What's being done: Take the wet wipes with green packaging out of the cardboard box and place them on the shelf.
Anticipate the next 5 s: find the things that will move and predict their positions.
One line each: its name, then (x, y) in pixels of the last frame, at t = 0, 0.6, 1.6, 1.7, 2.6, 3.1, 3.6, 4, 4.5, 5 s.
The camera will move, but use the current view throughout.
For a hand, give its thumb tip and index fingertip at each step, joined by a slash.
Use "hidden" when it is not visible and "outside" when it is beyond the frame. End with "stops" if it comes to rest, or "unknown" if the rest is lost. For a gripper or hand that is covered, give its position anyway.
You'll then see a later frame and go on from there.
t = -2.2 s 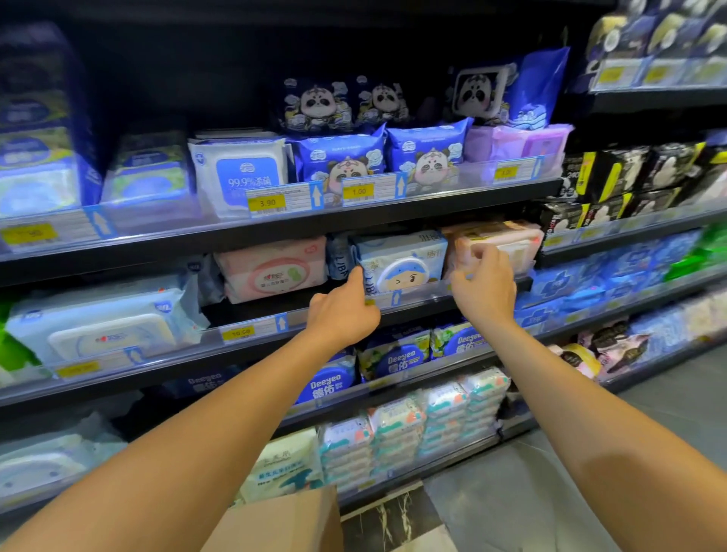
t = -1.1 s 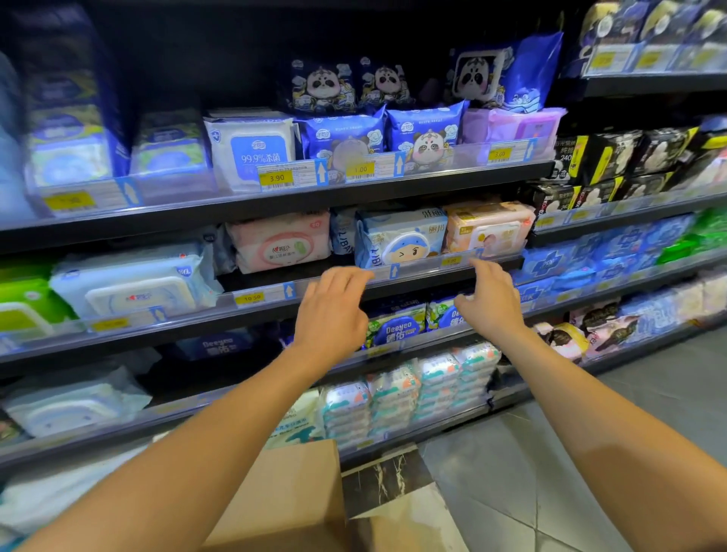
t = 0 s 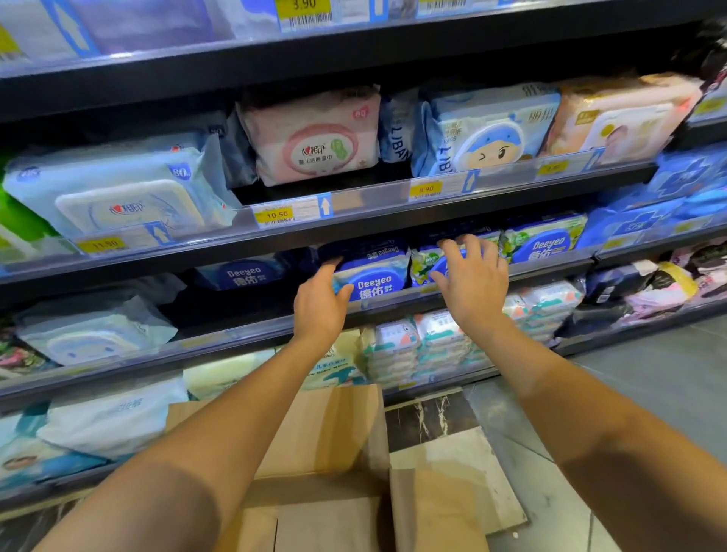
left hand: (351, 284)/(336, 268) (389, 294)/(372, 253) (439, 302)/(444, 250) (412, 309)/(412, 257) (309, 363)/(313, 305) (51, 451)/(37, 383) outside outside outside outside
right hand: (437, 279)/(450, 255) (494, 279)/(497, 244) (510, 267)/(525, 229) (488, 278)/(498, 234) (386, 327)/(383, 285) (170, 398)/(154, 343) (94, 352)/(76, 311) (92, 341)/(82, 316) (83, 349)/(73, 317) (56, 405)/(39, 357)

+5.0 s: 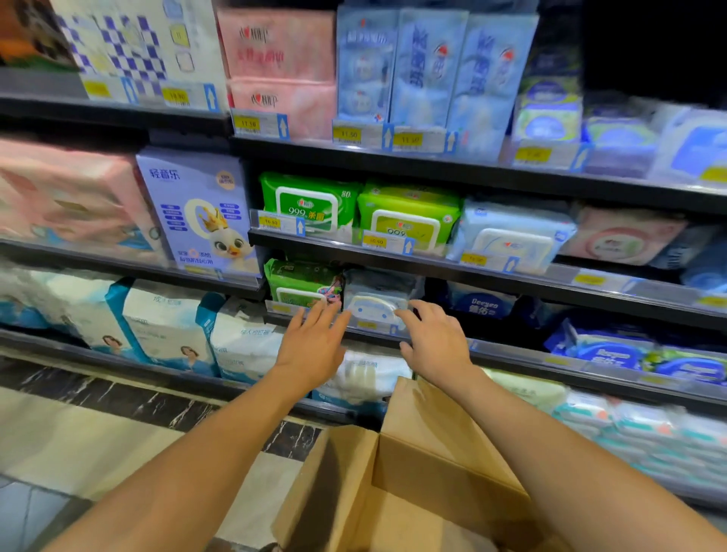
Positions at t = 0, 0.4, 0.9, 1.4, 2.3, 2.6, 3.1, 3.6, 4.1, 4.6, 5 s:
left hand: (344, 344)/(346, 304) (442, 299)/(451, 241) (722, 173)/outside outside outside outside outside outside outside (630, 385)/(651, 298) (466, 460)/(467, 395)
right hand: (404, 343)/(400, 310) (505, 306)/(504, 256) outside outside outside outside outside outside outside outside (626, 493)/(640, 428)

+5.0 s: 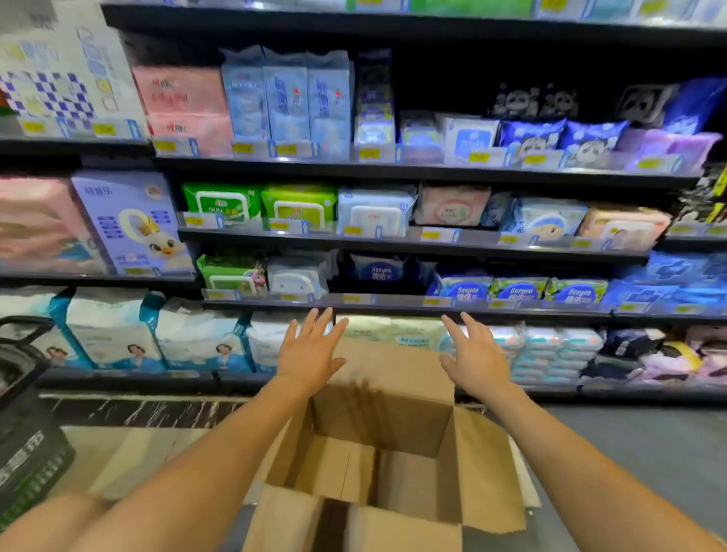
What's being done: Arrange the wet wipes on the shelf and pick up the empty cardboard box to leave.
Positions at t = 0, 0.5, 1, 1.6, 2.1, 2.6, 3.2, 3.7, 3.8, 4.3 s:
open brown cardboard box: (375, 455) (369, 458) (370, 450) (369, 411) (383, 316) (544, 226) outside outside outside outside
left hand: (345, 354)/(342, 314) (307, 423)/(299, 388) (293, 441)/(288, 398) (284, 422)/(281, 373) (269, 326)/(267, 275) (389, 234)/(396, 189) outside outside outside outside
right hand: (441, 354)/(448, 315) (436, 437)/(450, 395) (433, 460)/(454, 418) (438, 393)/(455, 386) (493, 347)/(495, 288) (671, 293)/(701, 230) outside unknown

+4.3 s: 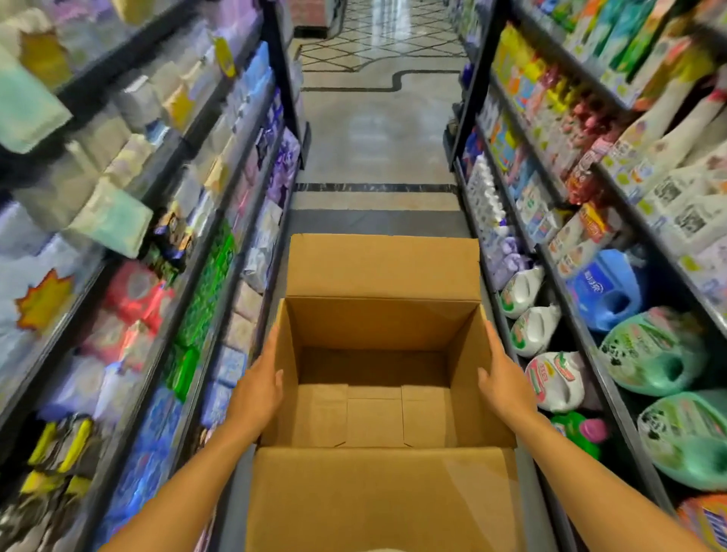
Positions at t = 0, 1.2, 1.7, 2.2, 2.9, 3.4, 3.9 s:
open brown cardboard box: (381, 389) (393, 120) (397, 66) (394, 43) (382, 1) outside outside
left hand: (279, 368)/(269, 322) (341, 117)/(338, 89) (354, 72)/(352, 44) (359, 34)/(354, 18) (354, 5)/outside (322, 0)/outside outside
right hand: (484, 367)/(491, 314) (444, 118)/(449, 83) (431, 62)/(439, 42) unknown

